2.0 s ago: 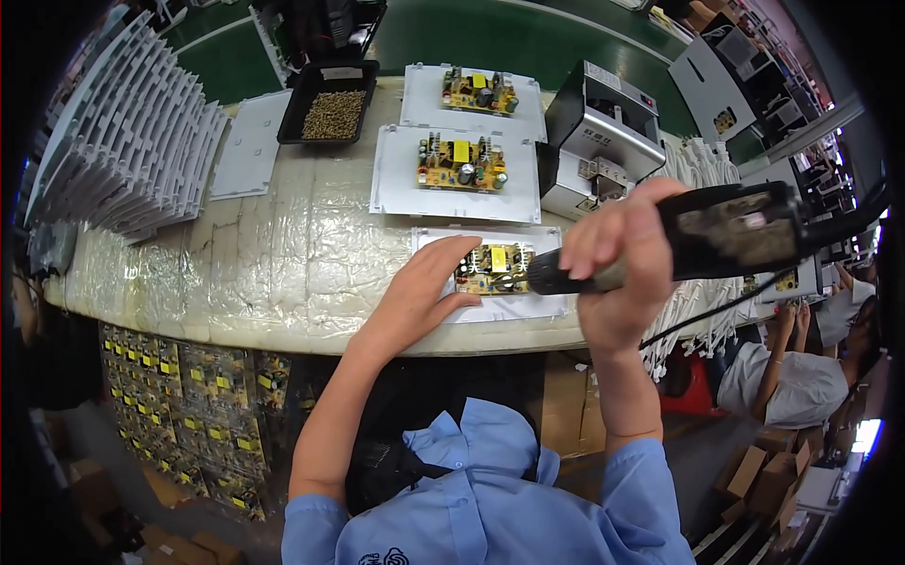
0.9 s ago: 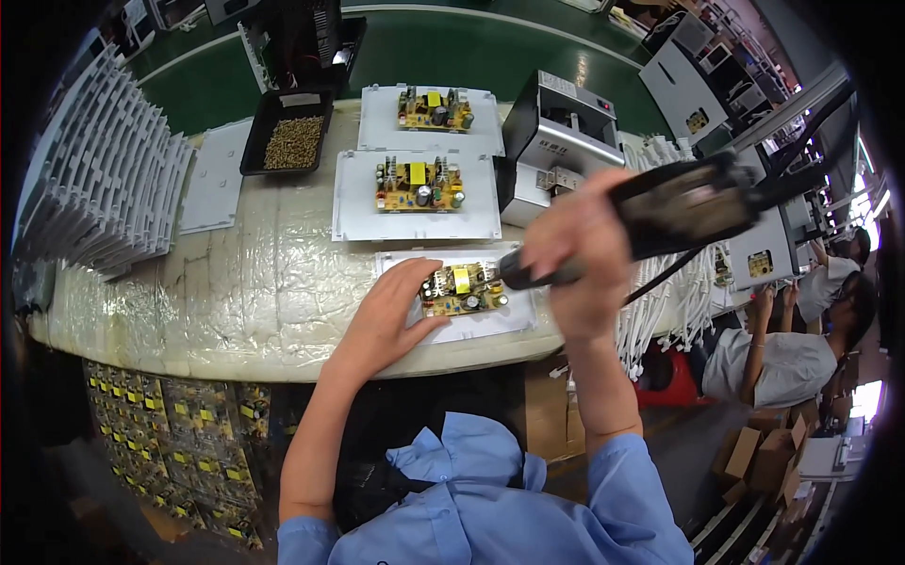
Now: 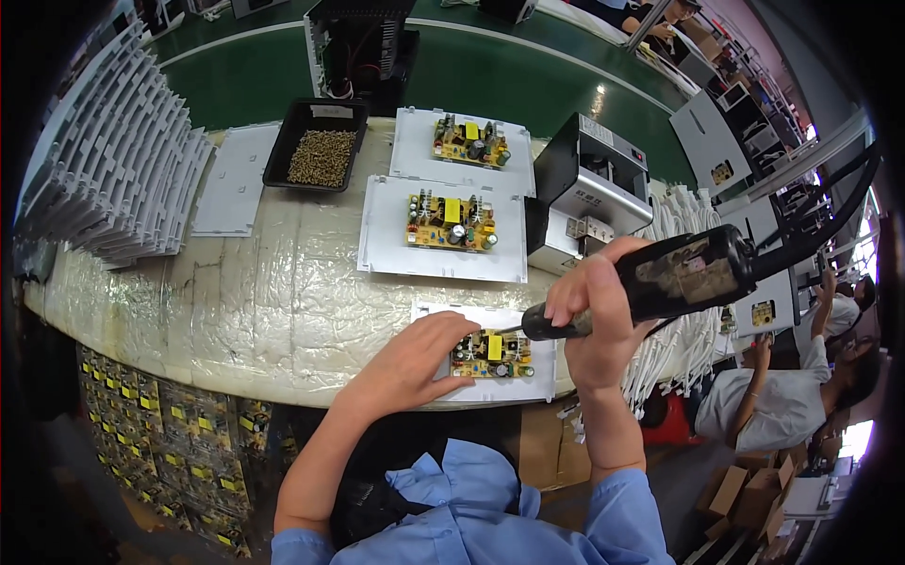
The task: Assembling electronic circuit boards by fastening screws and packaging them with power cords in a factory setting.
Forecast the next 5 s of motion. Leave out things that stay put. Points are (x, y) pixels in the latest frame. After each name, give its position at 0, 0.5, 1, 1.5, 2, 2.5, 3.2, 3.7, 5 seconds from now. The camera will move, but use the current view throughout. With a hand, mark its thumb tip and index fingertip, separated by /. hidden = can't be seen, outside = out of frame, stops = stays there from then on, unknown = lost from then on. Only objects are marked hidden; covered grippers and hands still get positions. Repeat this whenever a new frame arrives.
black electric screwdriver: (636, 287) (637, 292) (635, 302) (560, 297) (604, 188) (624, 196) stops
coiled white power cord: hidden hidden hidden hidden hidden hidden (801, 302) (426, 414) (287, 362)
left hand: (468, 381)/(476, 328) (469, 384)/(478, 330) (468, 383)/(475, 328) (465, 384)/(469, 327) (446, 378)/(457, 326) (440, 377)/(447, 325) (452, 385)/(459, 326) (391, 419)/(390, 347) (217, 379)/(221, 285)
right hand: (591, 261)/(596, 261) (604, 268)/(610, 257) (572, 292)/(593, 272) (488, 316)/(508, 305) (571, 182)/(586, 176) (711, 296)/(720, 290) (797, 355)/(790, 342) (478, 479)/(512, 436) (560, 385)/(572, 360)

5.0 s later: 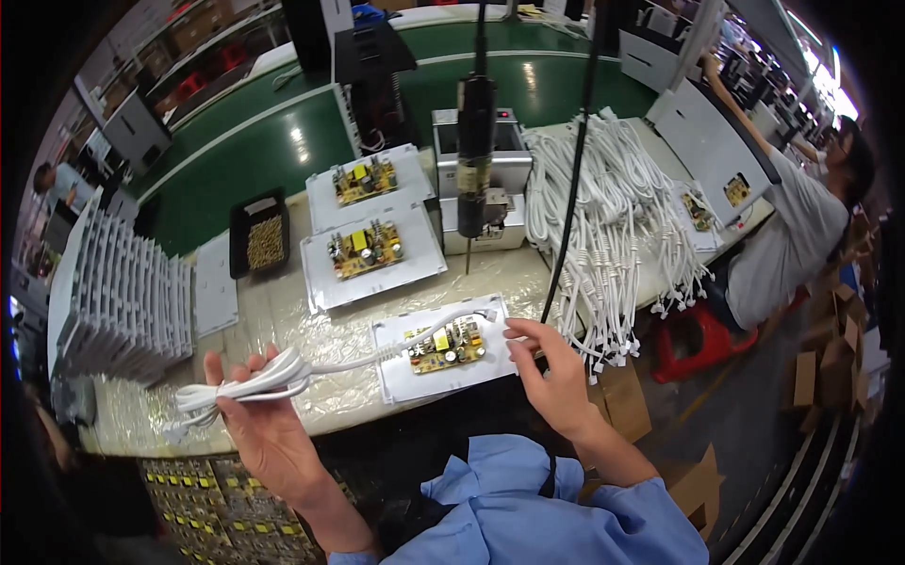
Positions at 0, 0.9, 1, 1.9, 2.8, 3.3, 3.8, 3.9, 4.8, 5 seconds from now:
yellow circuit board: (444, 346) (444, 346) (444, 346) (444, 346) (444, 346) (441, 347) (441, 366) hidden hidden hidden
white plastic panel: (443, 349) (443, 349) (443, 349) (443, 349) (443, 349) (441, 357) (445, 376) (419, 374) hidden hidden
coiled white power cord: (254, 387) (391, 410) (394, 409) (380, 382) (397, 368) (399, 369) (402, 357) (417, 387) hidden hidden
left hand: (213, 408)/(209, 354) (397, 404)/(396, 342) (406, 392)/(391, 345) (402, 374)/(363, 336) (414, 375)/(379, 339) (412, 377)/(381, 340) (384, 392)/(381, 333) (385, 413)/(409, 361) (296, 443)/(284, 431) (244, 515)/(240, 512)
right hand: (515, 349)/(513, 322) (489, 316)/(484, 307) (487, 317)/(483, 307) (491, 330)/(481, 315) (495, 336)/(480, 320) (491, 334)/(480, 319) (468, 372)/(470, 366) (458, 407)/(466, 407) (719, 205)/(724, 201) (618, 183)/(622, 173)

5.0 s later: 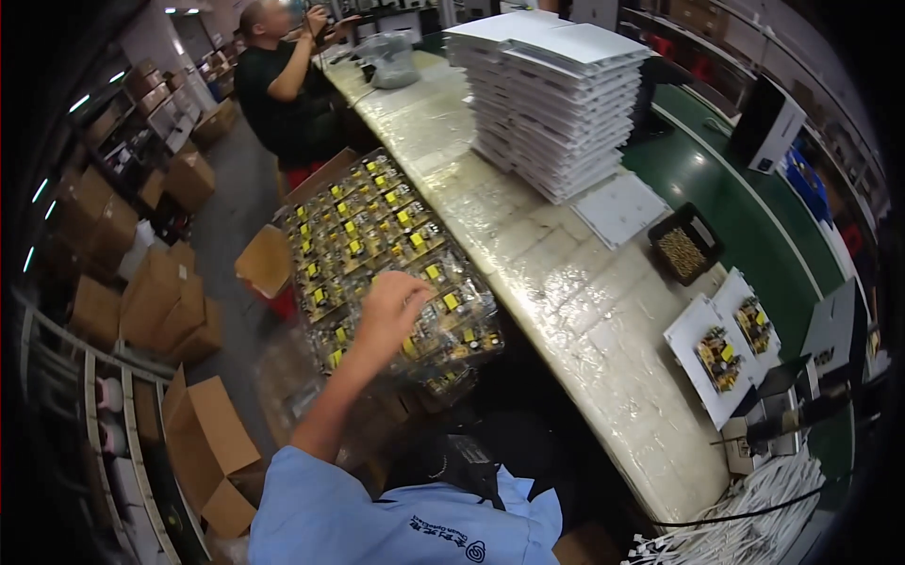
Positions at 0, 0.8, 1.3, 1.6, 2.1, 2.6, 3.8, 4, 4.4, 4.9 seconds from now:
yellow circuit board: hidden (344, 353) (344, 355) (346, 353) (373, 321) (434, 322) (493, 326) (545, 346) (674, 416) (668, 421)
white plastic panel: (621, 208) (621, 208) (621, 208) (621, 208) (613, 219) (618, 225) (597, 322) (636, 387) (660, 421) (690, 439)
left hand: (424, 296)/(423, 290) (355, 352)/(342, 338) (344, 362)/(337, 348) (336, 358)/(335, 345) (352, 338)/(354, 307) (408, 339)/(416, 310) (460, 338)/(471, 312) (506, 347)/(523, 324) (644, 430)/(676, 412) (621, 424)/(665, 385)
right hand: (773, 520)/(779, 519) (593, 448)/(580, 435) (703, 392)/(710, 380) (657, 325)/(661, 312) (581, 261)/(588, 251) (576, 256)/(586, 248) (558, 360)/(589, 327) (599, 417)/(632, 405) (643, 472)/(666, 462) (647, 461)/(664, 448)

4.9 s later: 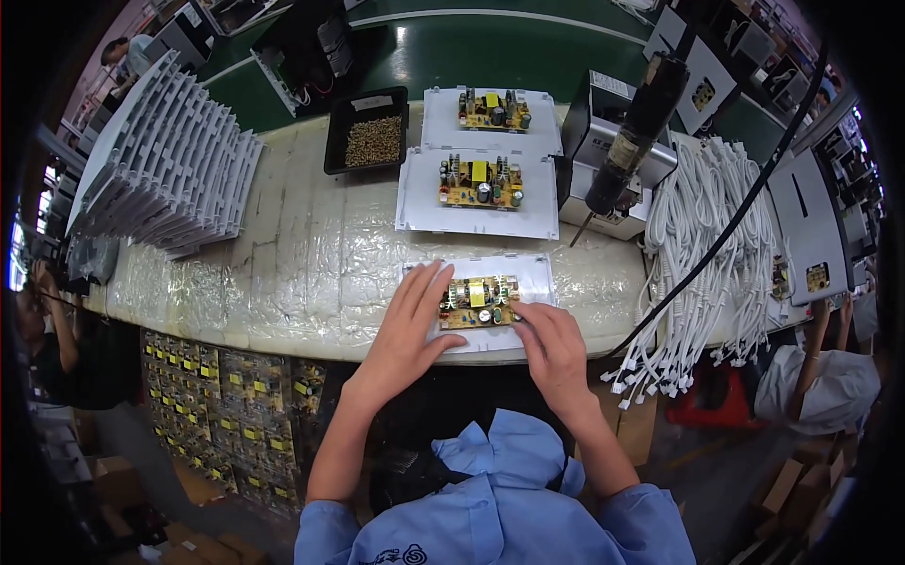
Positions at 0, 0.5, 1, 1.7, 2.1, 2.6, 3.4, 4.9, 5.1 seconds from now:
black electric screwdriver: (633, 138) (633, 138) (661, 158) (727, 227) (679, 250) (656, 285) (710, 219) (732, 164) (721, 178)
yellow circuit board: (478, 301) (528, 283) stops
left hand: (458, 332)/(448, 268) (475, 327)/(470, 264) (502, 324)/(500, 258) (506, 318)/(506, 247) (507, 318)/(507, 247) (507, 318)/(509, 249) (513, 313)/(515, 242) (517, 325)/(520, 266) (517, 332)/(521, 278)
right hand: (524, 328)/(521, 306) (567, 298)/(579, 263) (635, 118)/(638, 118) (716, 179)/(707, 170) (642, 218)/(642, 206) (561, 319)/(597, 305) (693, 171)/(696, 173) (701, 119)/(706, 128) (696, 137)/(701, 145)

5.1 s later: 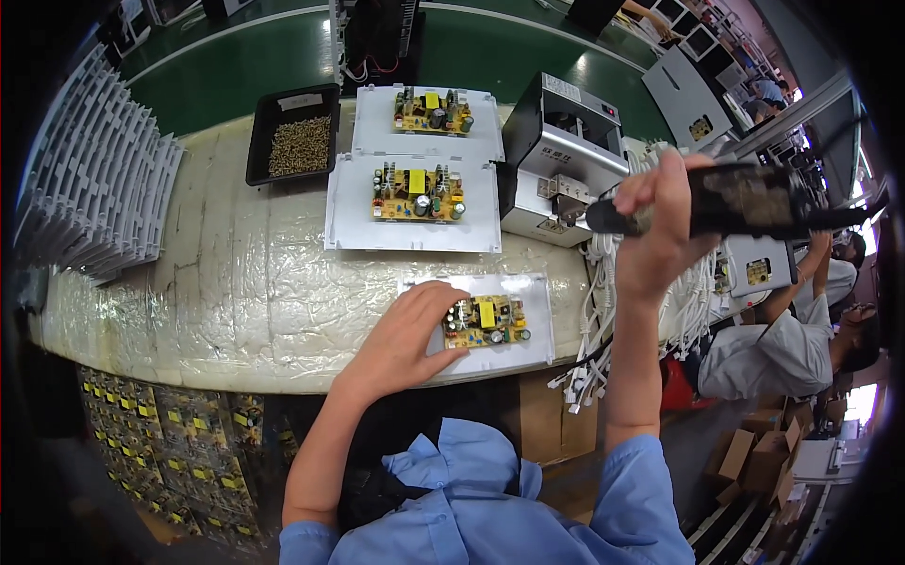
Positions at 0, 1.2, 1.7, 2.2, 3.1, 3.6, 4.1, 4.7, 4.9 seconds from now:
black electric screwdriver: (689, 202) (641, 180) (612, 165) stops
white plastic panel: (477, 325) (477, 325) (477, 325) (477, 325) (477, 325) (477, 325) (477, 325) (477, 325) (516, 330)
coiled white power cord: hidden hidden hidden (709, 199) (305, 296) (260, 299) (396, 399) (411, 361) (417, 350)
right hand: (667, 160)/(670, 167) (598, 154)/(605, 159) (677, 264)/(706, 244) (714, 240)/(712, 229) (506, 370)/(457, 373) (487, 443)/(486, 426) (551, 313)/(551, 300) (533, 306)/(525, 299) (535, 313)/(526, 304)

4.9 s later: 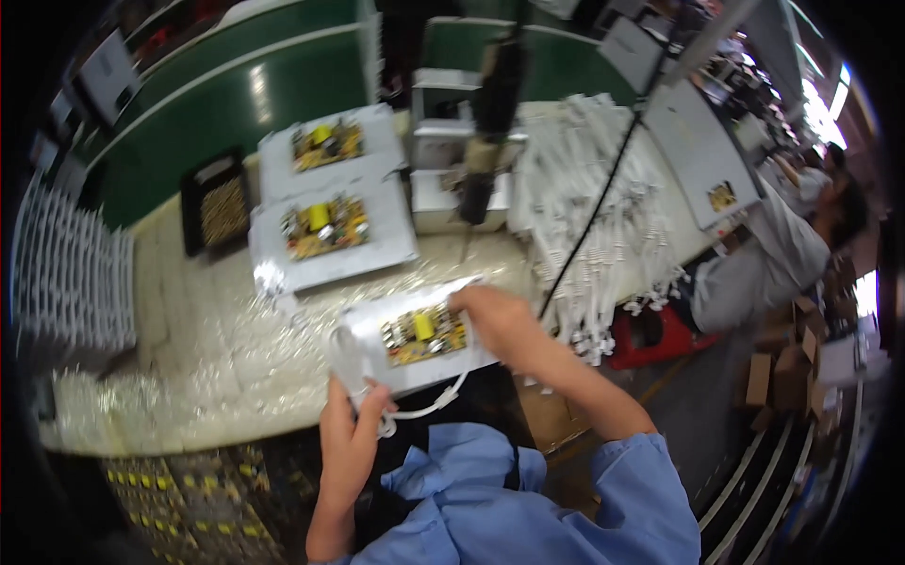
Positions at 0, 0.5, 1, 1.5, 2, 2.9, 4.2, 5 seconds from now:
yellow circuit board: (424, 332) (417, 358) (535, 443) hidden hidden hidden (676, 238) (676, 238)
white plastic panel: (420, 339) (411, 359) (524, 426) (718, 209) hidden hidden hidden (678, 259)
coiled white power cord: (361, 376) (373, 362) (495, 388) hidden hidden hidden hidden hidden
yellow circuit board: hidden hidden hidden hidden hidden hidden (141, 492) (262, 406)
white plastic panel: hidden hidden hidden hidden hidden hidden (285, 387) (359, 362)
left hand: (378, 392)/(374, 381) (342, 396)/(341, 362) (323, 437)/(299, 387) (257, 436)/(242, 413) (175, 516)/(172, 515) (178, 479)/(165, 479) (148, 502)/(139, 495) (257, 428)/(242, 396)
right hand: (470, 308)/(456, 302) (450, 348)/(451, 339) (575, 412)/(580, 400) (698, 194)/(700, 190) (582, 190)/(581, 176) unknown

